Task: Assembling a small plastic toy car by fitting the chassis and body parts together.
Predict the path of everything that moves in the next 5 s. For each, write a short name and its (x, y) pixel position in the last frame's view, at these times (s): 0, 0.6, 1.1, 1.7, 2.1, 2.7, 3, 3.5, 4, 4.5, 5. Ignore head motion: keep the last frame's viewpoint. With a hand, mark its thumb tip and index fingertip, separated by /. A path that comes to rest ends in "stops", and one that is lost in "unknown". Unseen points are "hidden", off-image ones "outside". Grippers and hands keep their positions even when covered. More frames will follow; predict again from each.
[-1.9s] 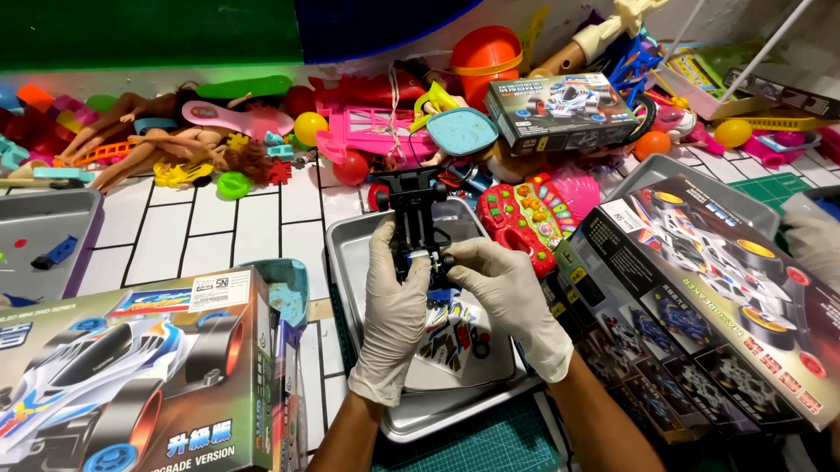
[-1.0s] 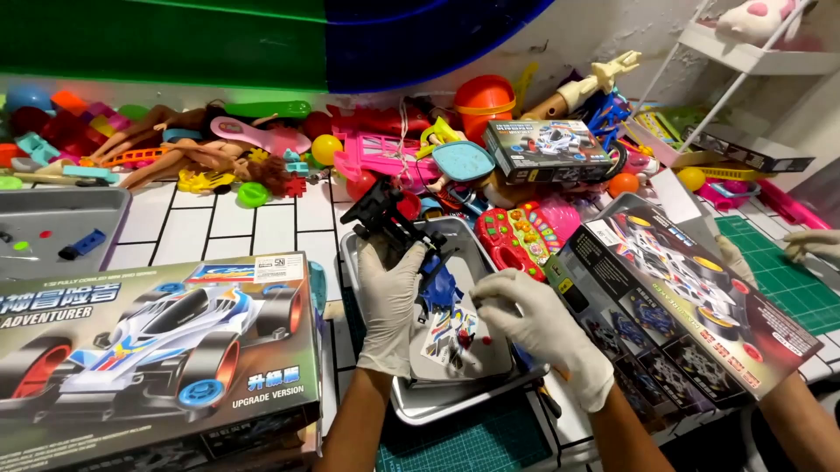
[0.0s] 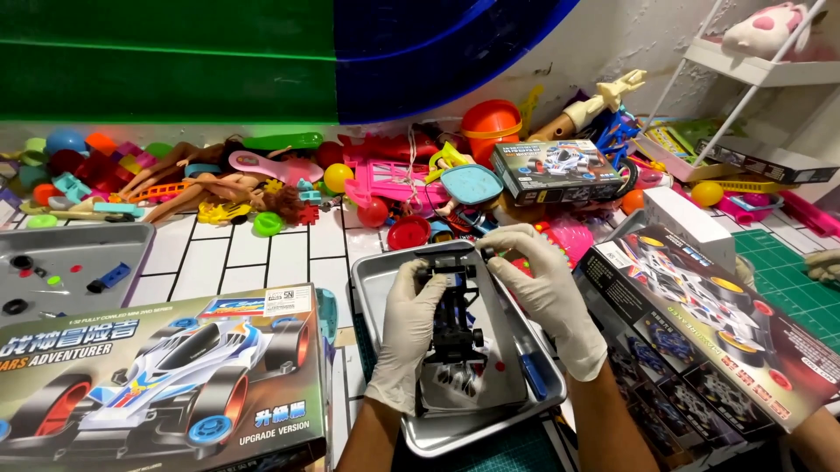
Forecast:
black toy car chassis: (453, 308) (451, 309) (452, 308) (448, 309) (425, 298) (401, 291) (407, 291) (408, 292) stops
blue toy car body shell: (461, 309) (461, 309) (461, 309) (461, 309) (454, 296) (480, 257) (465, 273) (447, 281) (435, 280) (457, 289) (462, 293)
left hand: (446, 274)/(434, 262) (458, 279)/(440, 265) (467, 279)/(448, 268) (463, 280)/(442, 261) (418, 267)/(392, 253) (383, 262)/(369, 258) (389, 263)/(374, 259) (392, 264)/(377, 257) (365, 267)/(359, 259) (372, 264)/(371, 256) (369, 276)/(364, 263)
right hand: (486, 260)/(481, 241) (470, 282)/(468, 257) (467, 278)/(466, 263) (459, 281)/(457, 267) (464, 317)/(460, 292) (489, 282)/(483, 266) (479, 306)/(476, 290) (442, 336)/(437, 321) (436, 339)/(439, 316) (464, 293)/(457, 287) (472, 296)/(460, 294)

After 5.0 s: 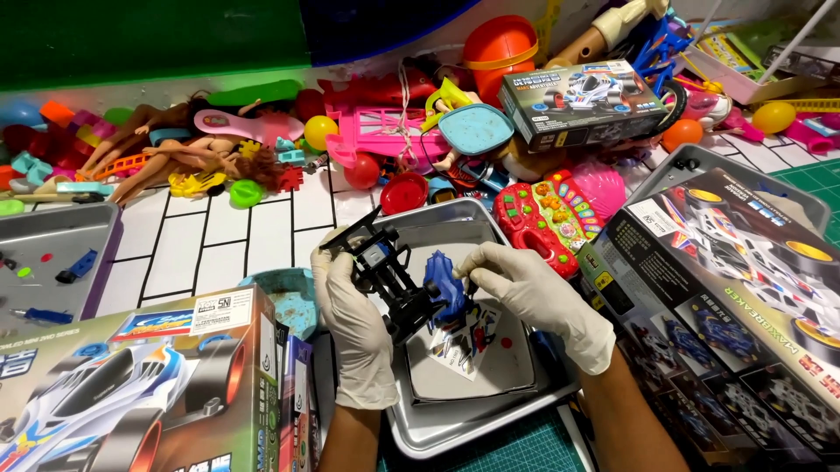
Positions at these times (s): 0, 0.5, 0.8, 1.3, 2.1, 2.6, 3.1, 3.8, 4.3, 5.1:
black toy car chassis: (391, 282) (439, 286) (439, 283) (431, 275) (447, 262) (443, 254) (440, 255) (445, 253) (448, 255) (366, 244)
blue toy car body shell: (446, 290) (455, 317) (455, 317) (455, 317) (455, 317) (455, 317) (455, 317) (455, 317) (455, 317) (438, 290)
left hand: (344, 261)/(339, 243) (423, 245)/(421, 231) (417, 247)/(412, 228) (408, 244)/(400, 228) (443, 260)/(430, 227) (429, 262)/(413, 235) (433, 256)/(421, 231) (448, 257)/(435, 229) (450, 258)/(440, 230) (375, 249)/(343, 234)
right hand: (471, 277)/(456, 275) (441, 292)/(435, 280) (444, 290)/(440, 280) (446, 282)/(443, 279) (463, 270)/(464, 268) (484, 249)/(487, 233) (450, 272)/(447, 246) (465, 258)/(468, 251) (464, 261)/(479, 245) (458, 313)/(454, 298)

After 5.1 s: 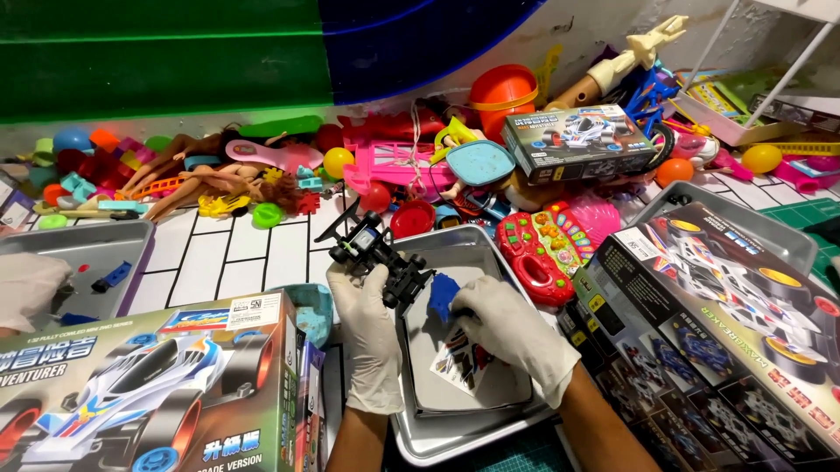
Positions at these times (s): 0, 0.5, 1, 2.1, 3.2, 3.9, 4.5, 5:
black toy car chassis: (381, 256) (375, 257) (409, 255) (422, 275) (408, 267) (395, 282) (403, 290) (405, 290)
blue toy car body shell: (444, 296) (486, 255) (469, 320) (464, 249) (430, 275) (401, 276) (385, 295) (387, 297)
small red roller: (482, 356) (482, 356) (482, 356) (482, 356) (482, 356) (482, 356) (482, 356) (453, 308)
left hand: (388, 261)/(360, 247) (373, 262)/(350, 253) (416, 277)/(377, 230) (439, 257)/(392, 234) (422, 268)/(400, 237) (420, 259)/(386, 237) (402, 269)/(377, 247) (407, 267)/(378, 244)
right hand: (462, 325)/(458, 311) (526, 244)/(517, 230) (470, 272)/(458, 275) (490, 254)/(505, 207) (427, 314)/(437, 244) (467, 286)/(460, 273) (489, 329)/(484, 320) (450, 317)/(451, 315)

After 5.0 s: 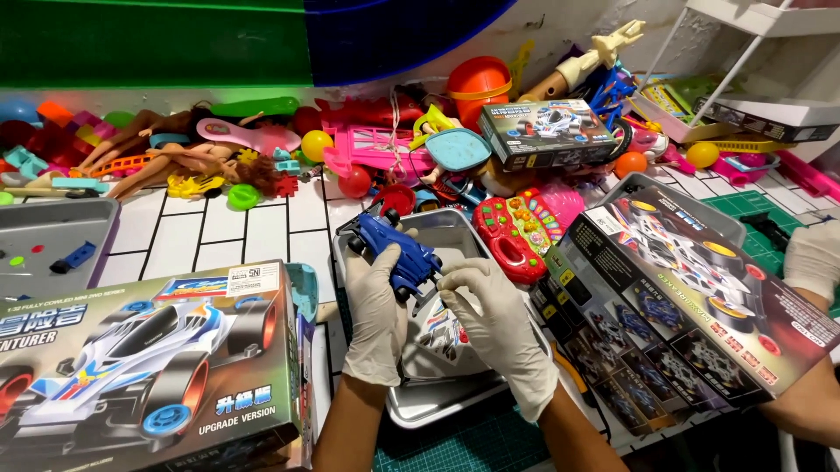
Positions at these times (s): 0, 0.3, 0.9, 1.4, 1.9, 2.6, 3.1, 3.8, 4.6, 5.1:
black toy car chassis: (395, 265) (401, 263) (396, 266) (394, 267) (402, 267) (409, 270) (413, 267) (420, 268) stops
blue toy car body shell: (400, 253) (406, 254) (402, 258) (401, 257) (408, 258) (417, 261) (422, 258) (428, 259) stops
left hand: (398, 242)/(368, 222) (408, 243)/(377, 222) (405, 243)/(378, 229) (406, 242)/(379, 228) (415, 245)/(386, 232) (427, 249)/(398, 229) (419, 249)/(409, 228) (427, 255)/(413, 230) (412, 246)/(420, 229) (407, 246)/(413, 227)
right hand: (440, 289)/(442, 286) (438, 278)/(440, 278) (437, 284)/(437, 278) (440, 279)/(440, 275) (436, 286)/(443, 276) (444, 292)/(451, 283) (445, 303)/(455, 282) (451, 300)/(459, 290) (455, 304)/(464, 297) (457, 306)/(465, 295)

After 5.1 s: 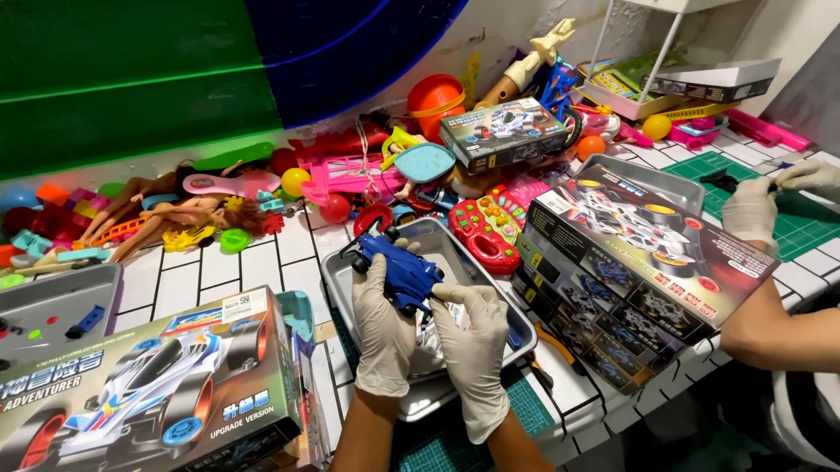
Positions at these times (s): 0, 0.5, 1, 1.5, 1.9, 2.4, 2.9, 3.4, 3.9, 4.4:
black toy car chassis: (394, 278) (394, 279) (387, 277) (391, 278) (385, 283) (397, 282) (414, 283) stops
blue toy car body shell: (402, 270) (401, 271) (392, 268) (396, 270) (389, 275) (401, 275) (417, 280) stops
left hand: (378, 255)/(382, 238) (384, 257)/(388, 241) (369, 255)/(377, 240) (373, 255)/(381, 239) (396, 249)/(375, 242) (410, 255)/(380, 240) (429, 256)/(402, 238) (432, 260)/(409, 243) (436, 261)/(415, 242) (436, 263)/(418, 248)
right hand: (433, 301)/(437, 290) (432, 299)/(440, 287) (422, 297)/(427, 281) (433, 298)/(434, 283) (453, 320)/(458, 315) (463, 308)/(463, 301) (424, 237)/(425, 221) (428, 239)/(426, 227) (427, 238)/(425, 229) (428, 245)/(428, 227)

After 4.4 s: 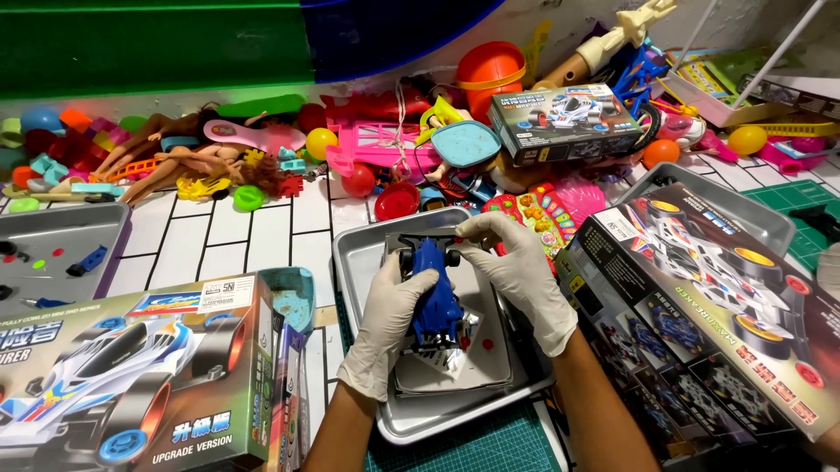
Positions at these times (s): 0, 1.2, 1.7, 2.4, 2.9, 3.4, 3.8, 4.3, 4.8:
black toy car chassis: (432, 296) (374, 283) (375, 279) (378, 279) (382, 283) (380, 273) (391, 256) stops
blue toy car body shell: (434, 292) (378, 275) (381, 274) (383, 273) (387, 276) (383, 266) (396, 249) stops
small red roller: (458, 237) (424, 295) (435, 294) (436, 296) (438, 297) (435, 279) (459, 251) stops
small red roller: (487, 345) (487, 345) (487, 345) (487, 345) (470, 333) (448, 318) (431, 287) (435, 296) (435, 298)
left hand: (458, 275)/(440, 251) (360, 254)/(345, 244) (365, 254)/(352, 248) (372, 255)/(352, 246) (375, 258)/(354, 244) (362, 242)/(348, 238) (403, 247)/(373, 228) (399, 244)/(364, 228) (404, 242)/(362, 224)
right hand: (453, 248)/(456, 229) (422, 303)/(422, 293) (430, 295)/(427, 286) (440, 294)/(434, 284) (489, 344)/(486, 339) (443, 327)/(449, 316) (429, 290)/(433, 279) (436, 297)/(435, 290) (434, 298)/(436, 294)

